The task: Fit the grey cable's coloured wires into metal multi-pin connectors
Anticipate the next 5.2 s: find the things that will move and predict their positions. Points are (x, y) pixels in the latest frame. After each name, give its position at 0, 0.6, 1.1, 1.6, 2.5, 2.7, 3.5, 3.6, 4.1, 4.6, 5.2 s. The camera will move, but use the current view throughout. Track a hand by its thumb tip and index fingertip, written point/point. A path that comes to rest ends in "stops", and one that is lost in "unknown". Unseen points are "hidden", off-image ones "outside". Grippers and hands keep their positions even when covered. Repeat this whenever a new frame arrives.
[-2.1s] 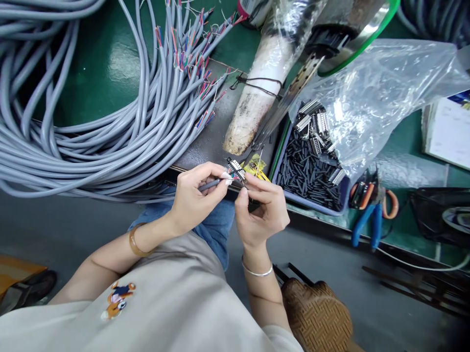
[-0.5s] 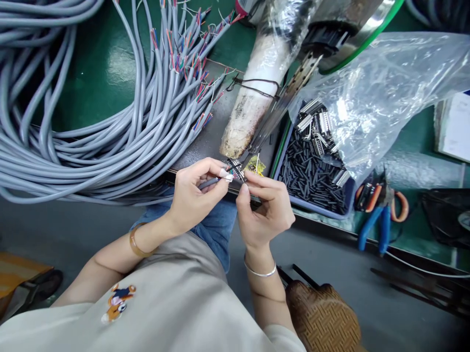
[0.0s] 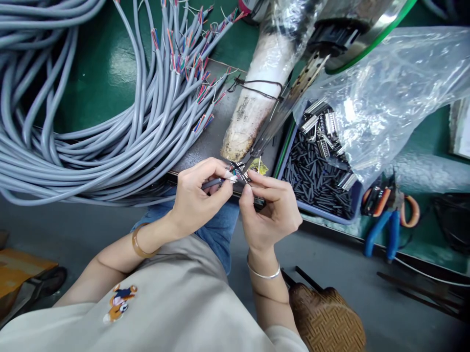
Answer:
grey cable with coloured wires: (212, 183) (214, 182) (212, 186) (210, 188) (212, 187) (211, 209) (215, 201) (216, 202) (213, 205) (213, 203) (209, 196)
metal multi-pin connector: (240, 173) (244, 173) (240, 174) (237, 174) (238, 174) (243, 211) (250, 212) (249, 211) (246, 209) (244, 207) (242, 204)
thin silver solder wire: (259, 164) hidden hidden (258, 165) (256, 167) (265, 168) (302, 173) (308, 173) (270, 175) (266, 172) (271, 174)
left hand: (229, 182)/(228, 185) (233, 180)/(229, 184) (232, 184)/(228, 187) (230, 183)/(228, 184) (231, 186)/(231, 188) (228, 214)/(230, 214) (236, 213)/(231, 207) (234, 212)/(230, 207) (233, 210)/(232, 207) (232, 215)/(236, 199) (232, 203)/(220, 196)

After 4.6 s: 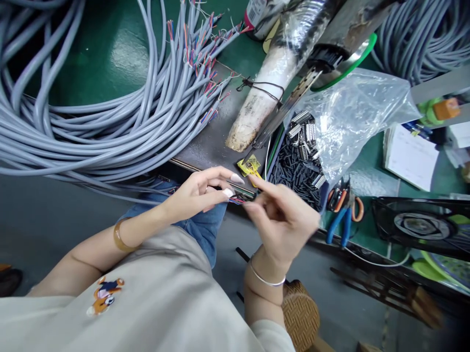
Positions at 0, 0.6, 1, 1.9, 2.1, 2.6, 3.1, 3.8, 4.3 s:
grey cable with coloured wires: (217, 188) (214, 181) (213, 178) (212, 169) (214, 167) (215, 168) (215, 166) (214, 170) (213, 174)
metal multi-pin connector: (245, 192) (244, 188) (234, 174) (239, 162) (242, 162) (243, 163) (245, 160) (240, 163) (237, 165)
thin silver solder wire: (267, 160) (271, 163) (257, 159) (260, 153) hidden hidden hidden hidden (293, 159)
left hand: (235, 198)/(236, 186) (237, 185)/(223, 182) (238, 190)/(224, 185) (233, 168)/(228, 171) (235, 166)/(230, 169) (240, 168)/(231, 170) (243, 165)/(232, 168) (239, 171)/(230, 172) (239, 178)/(229, 174)
right hand: (246, 194)/(247, 184) (257, 197)/(262, 194) (240, 186)/(242, 188) (243, 179)/(246, 182) (245, 178)/(248, 179) (245, 173)/(247, 178) (245, 169)/(248, 170) (243, 176)/(245, 180) (291, 196)/(287, 187)

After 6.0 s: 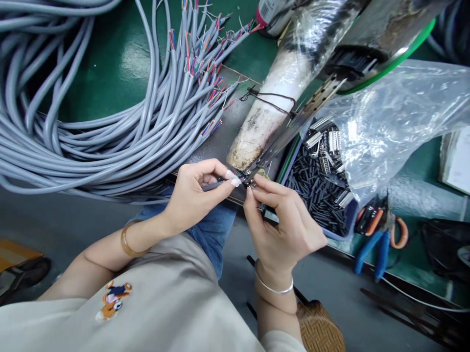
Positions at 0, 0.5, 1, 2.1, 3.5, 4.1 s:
grey cable with coloured wires: (214, 186) (213, 187) (214, 185) (214, 195) (192, 226) (182, 231)
metal multi-pin connector: (246, 179) (242, 180) (246, 178) (241, 185) (232, 214) (226, 224)
thin silver solder wire: hidden hidden hidden hidden (330, 238) (276, 198)
left hand: (241, 181)/(233, 183) (236, 184)/(232, 189) (238, 181)/(232, 187) (235, 192)/(233, 196) (219, 220)/(226, 216) (217, 220)/(223, 224)
right hand: (248, 191)/(250, 198) (246, 190)/(248, 202) (247, 190)/(249, 197) (243, 201)/(244, 207) outside/(282, 266) (254, 223)/(257, 224)

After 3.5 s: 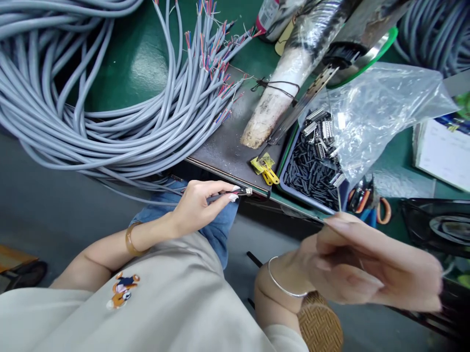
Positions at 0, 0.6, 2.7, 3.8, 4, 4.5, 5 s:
grey cable with coloured wires: (219, 193) (211, 196) (208, 203) (164, 195) (164, 195) (164, 195) hidden
metal multi-pin connector: (246, 192) (241, 199) (236, 203) (190, 193) (190, 193) (190, 193) hidden
grey cable with coloured wires: hidden hidden hidden (199, 126) (212, 193) (219, 282) (233, 185)
thin silver solder wire: (337, 186) (287, 170) (346, 196) (336, 189) (340, 187) (322, 180) (293, 162)
left hand: (235, 196)/(240, 194) (234, 195)/(238, 201) (227, 207)/(219, 203) (206, 121)/(209, 117) (228, 190)/(230, 188) (270, 283)/(236, 281) (257, 194)/(243, 189)
right hand: (337, 266)/(297, 221) (268, 194)/(271, 195) (376, 242)/(327, 218) (359, 236)/(331, 210) (356, 229)/(336, 205) (362, 227)/(335, 197) (274, 190)/(268, 188)

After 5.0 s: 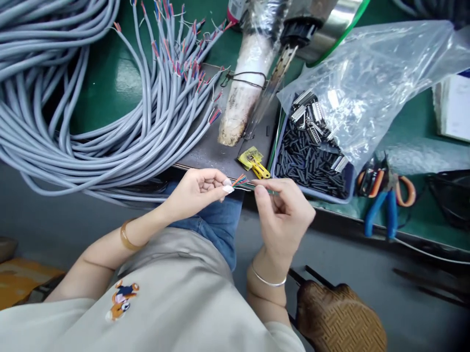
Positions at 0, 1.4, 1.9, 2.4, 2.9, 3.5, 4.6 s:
grey cable with coloured wires: (217, 187) (215, 191) (212, 186) (209, 188) (211, 190) (212, 191) (208, 193)
thin silver solder wire: (274, 154) (259, 149) (260, 149) (261, 152) (262, 150) (261, 148) (258, 151)
left hand: (240, 193)/(228, 189) (234, 195)/(229, 197) (228, 184)/(222, 194) (229, 189)/(220, 195) (231, 195)/(222, 198) (231, 198)/(221, 199) (224, 198)/(221, 196)
right hand: (259, 186)/(253, 185) (237, 186)/(233, 190) (238, 188)/(236, 194) (233, 181)/(232, 183) (235, 184)/(235, 188) (266, 180)/(254, 181) (234, 189)/(231, 188)

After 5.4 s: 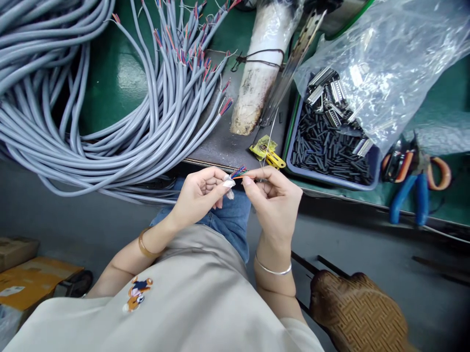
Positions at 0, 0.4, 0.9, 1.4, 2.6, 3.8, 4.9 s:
grey cable with coloured wires: (219, 184) (219, 182) (222, 182) (222, 183) (222, 188) (223, 184) (229, 193)
thin silver solder wire: (269, 139) (270, 139) (271, 140) (271, 138) (264, 148) (265, 150) (268, 146)
left hand: (244, 188)/(229, 187) (239, 180)/(230, 189) (243, 188)/(230, 185) (242, 188)/(230, 188) (245, 191)/(237, 193) (242, 190)/(243, 185) (246, 192)/(243, 200)
right hand: (244, 178)/(240, 181) (242, 177)/(239, 180) (243, 178)/(243, 181) (243, 178)/(240, 178) (245, 180)/(244, 181) (242, 189)/(238, 187) (252, 185)/(251, 194)

